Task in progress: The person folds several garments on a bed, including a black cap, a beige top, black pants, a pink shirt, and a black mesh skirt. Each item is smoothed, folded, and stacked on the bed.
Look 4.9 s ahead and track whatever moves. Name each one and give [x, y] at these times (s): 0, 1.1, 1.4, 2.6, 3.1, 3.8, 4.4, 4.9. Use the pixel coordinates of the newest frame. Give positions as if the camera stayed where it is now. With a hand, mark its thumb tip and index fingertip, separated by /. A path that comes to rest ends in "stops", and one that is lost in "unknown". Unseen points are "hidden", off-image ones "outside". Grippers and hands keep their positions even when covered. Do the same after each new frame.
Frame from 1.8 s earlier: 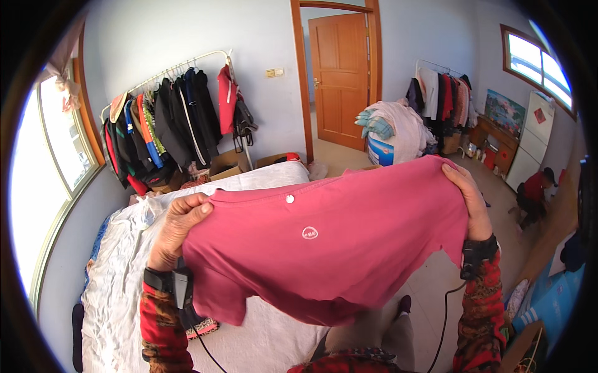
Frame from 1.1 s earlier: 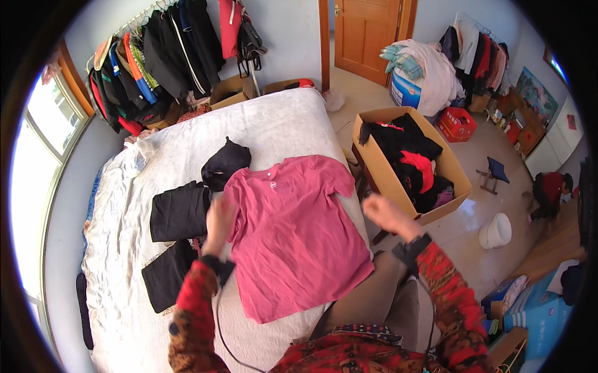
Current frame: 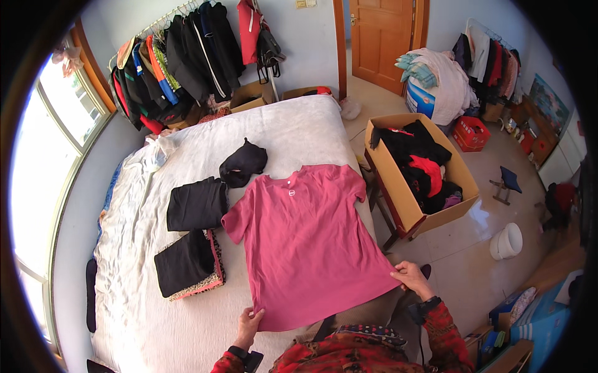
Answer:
pink T-shirt: [308, 242] [308, 245] [307, 245] [307, 245] [302, 228] [300, 140] [230, 244] [264, 187]
left hand: [264, 311]/[256, 307] [268, 332]/[259, 310] [270, 332]/[265, 311] [268, 318]/[262, 310] [213, 272]/[214, 258] [131, 151]/[143, 143] [159, 144]/[174, 140] [179, 33]/[215, 22]
right hand: [389, 274]/[393, 274] [393, 275]/[393, 275] [392, 262]/[396, 270] [396, 270]/[398, 269] [418, 189]/[416, 190] [475, 71]/[474, 74] [331, 219]/[333, 218] [287, 223]/[293, 201]

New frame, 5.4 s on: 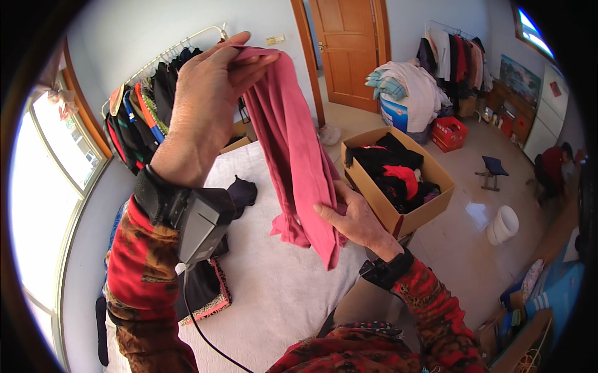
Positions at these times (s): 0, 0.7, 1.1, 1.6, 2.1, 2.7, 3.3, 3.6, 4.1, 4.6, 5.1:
pink T-shirt: [301, 168] [271, 184] [281, 160] [279, 168] [273, 184] [292, 253] [293, 254] [293, 254] [292, 244] [287, 241] [292, 250]
left hand: [228, 41]/[248, 37] [155, 66]/[174, 57] [106, 130]/[116, 117] [162, 135]/[170, 129] [157, 214]/[162, 204] [239, 328]/[243, 324] [245, 324]/[243, 323] [253, 301]/[248, 296] [340, 203]/[334, 196] [339, 195]/[334, 195] [269, 218]/[273, 221]
right hand: [317, 213]/[323, 186] [360, 223]/[360, 217] [433, 100]/[424, 96] [356, 78]/[351, 77] [364, 171]/[360, 169] [376, 280]/[373, 279] [373, 277]/[381, 273] [367, 281]/[378, 278] [367, 289]/[373, 285] [367, 287]/[370, 283] [323, 305]/[321, 301]

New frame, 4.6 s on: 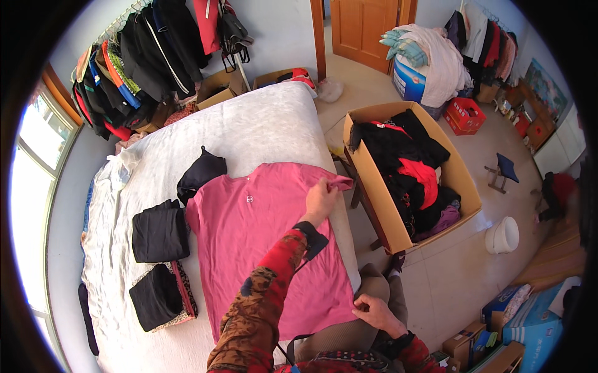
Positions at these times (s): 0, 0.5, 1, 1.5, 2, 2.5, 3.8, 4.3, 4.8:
pink T-shirt: [262, 242] [268, 251] [258, 257] [255, 258] [256, 256] [262, 256] [257, 257] [249, 259] [263, 259]
left hand: [334, 186]/[328, 184] [242, 205]/[247, 207] [240, 226]/[241, 226] [288, 322]/[283, 325] [283, 319]/[277, 325] [246, 204]/[232, 196] [197, 206]/[192, 206] [187, 194]/[183, 194] [225, 290]/[212, 281]
right hand: [352, 311]/[357, 306] [300, 327]/[297, 322] [302, 321]/[302, 318] [318, 321]/[328, 312] [319, 308]/[327, 309] [311, 293]/[310, 285] [312, 293]/[310, 286] [311, 292]/[310, 285] [309, 277]/[310, 278]

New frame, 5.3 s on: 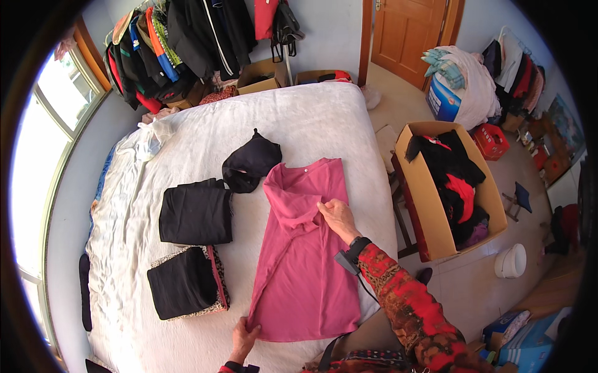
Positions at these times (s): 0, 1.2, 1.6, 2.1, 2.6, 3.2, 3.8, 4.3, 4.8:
pink T-shirt: [304, 254] [316, 250] stops
left hand: [260, 328]/[250, 321] [319, 329]/[316, 312] [324, 325]/[323, 308] [325, 327]/[324, 310] [326, 328]/[325, 311] [326, 328]/[324, 311] [324, 325]/[323, 308] stops
right hand: [319, 205]/[326, 211] [326, 193]/[335, 190] [311, 186]/[313, 170] [329, 179]/[334, 177] [280, 171]/[284, 173] [332, 177]/[339, 178] [333, 181]/[337, 182] [333, 215]/[338, 211] [334, 229]/[337, 227]

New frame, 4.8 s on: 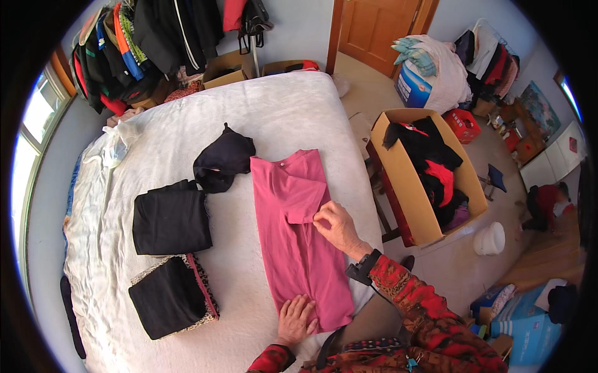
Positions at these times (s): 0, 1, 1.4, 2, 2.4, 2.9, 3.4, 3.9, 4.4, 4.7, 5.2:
pink T-shirt: [299, 242] [302, 245] [302, 251] [301, 245] [300, 231] [295, 218] [294, 217] [301, 236] [310, 261] [296, 230] [297, 229]
left hand: [317, 319]/[313, 301] [314, 314]/[310, 295] [326, 337]/[334, 317] [312, 323]/[317, 312] [300, 261]/[301, 252] [297, 254]/[294, 237] [285, 272]/[277, 250] [272, 295]/[274, 285] [281, 307]/[280, 297] [257, 231]/[262, 234] [263, 238]/[261, 244]
right hand: [316, 222]/[320, 220] [353, 303]/[350, 298] [352, 316]/[348, 310] [343, 312]/[342, 303] [348, 257]/[344, 266] [322, 254]/[323, 239] [325, 267]/[326, 243] [347, 279]/[339, 269] [353, 284]/[351, 277] [336, 208]/[339, 219] [330, 222]/[338, 228]

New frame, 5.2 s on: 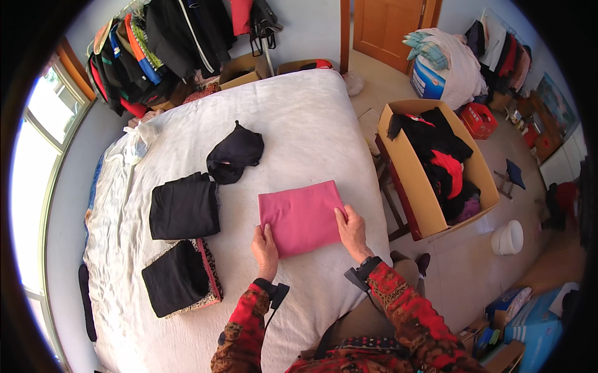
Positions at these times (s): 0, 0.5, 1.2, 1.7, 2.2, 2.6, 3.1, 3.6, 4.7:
pink T-shirt: [303, 218] [304, 221] [305, 223] [303, 220] [172, 182] [146, 234] [176, 279] [172, 273] hidden
left hand: [270, 227]/[268, 233] [296, 221]/[290, 206] [277, 223]/[258, 214] [273, 223]/[276, 222] [142, 193]/[147, 189] [120, 251]/[122, 243] [159, 295]/[151, 291] [201, 277]/[179, 260] [407, 160]/[410, 144]
right hand: [335, 212]/[343, 218] [315, 219]/[314, 201] [331, 215]/[344, 197] [333, 218]/[333, 217] [203, 186]/[200, 176] [175, 235]/[170, 226] [200, 284]/[201, 269] [310, 268]/[309, 261] [388, 267]/[391, 265]

